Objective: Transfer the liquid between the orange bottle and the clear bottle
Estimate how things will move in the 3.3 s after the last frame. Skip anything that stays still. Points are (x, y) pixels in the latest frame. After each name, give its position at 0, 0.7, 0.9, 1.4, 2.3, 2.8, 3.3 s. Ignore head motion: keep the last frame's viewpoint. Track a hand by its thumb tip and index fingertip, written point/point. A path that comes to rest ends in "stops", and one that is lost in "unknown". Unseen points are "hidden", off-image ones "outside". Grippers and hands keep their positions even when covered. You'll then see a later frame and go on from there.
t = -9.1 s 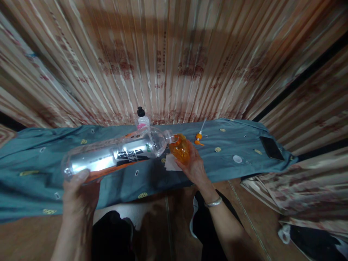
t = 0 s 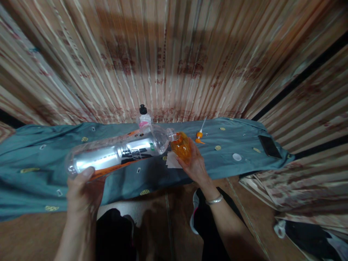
left hand: (101, 160)/(84, 139) (103, 160)/(82, 137) (102, 161)/(82, 138) (98, 164)/(80, 142) (101, 162)/(84, 140) (101, 163)/(81, 140) (98, 165)/(78, 141)

